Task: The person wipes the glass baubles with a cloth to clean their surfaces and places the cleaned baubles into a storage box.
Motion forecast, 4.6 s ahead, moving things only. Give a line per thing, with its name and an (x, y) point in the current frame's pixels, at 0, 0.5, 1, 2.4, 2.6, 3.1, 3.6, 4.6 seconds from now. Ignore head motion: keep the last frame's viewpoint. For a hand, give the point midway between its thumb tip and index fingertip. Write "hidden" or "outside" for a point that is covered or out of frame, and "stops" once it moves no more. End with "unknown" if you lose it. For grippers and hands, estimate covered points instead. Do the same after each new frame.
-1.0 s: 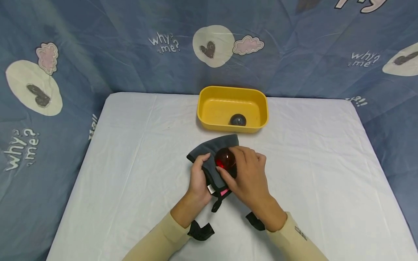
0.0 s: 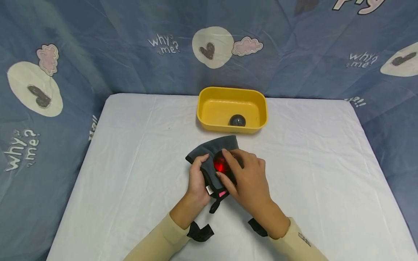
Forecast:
right hand: (215, 162) (219, 162) (218, 163) (221, 167) (218, 165) stops

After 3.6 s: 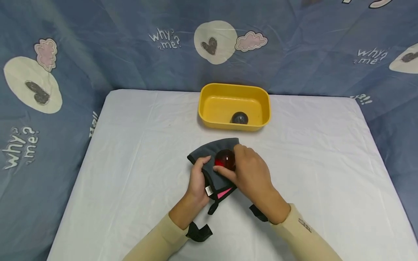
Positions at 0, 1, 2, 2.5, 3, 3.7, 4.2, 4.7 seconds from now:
red glass bauble: (225, 160) (226, 164) (238, 138) (233, 112) (224, 113) (223, 118) stops
folded dark gray cloth: (212, 165) (215, 168) (209, 166) (201, 176) (194, 181) (191, 185) (189, 184) (188, 183)
left hand: (209, 155) (208, 156) (193, 160) (185, 166) (179, 170) (178, 172) (175, 173) (173, 174)
right hand: (219, 164) (219, 164) (234, 136) (226, 109) (216, 113) (214, 118) (213, 119) (224, 115)

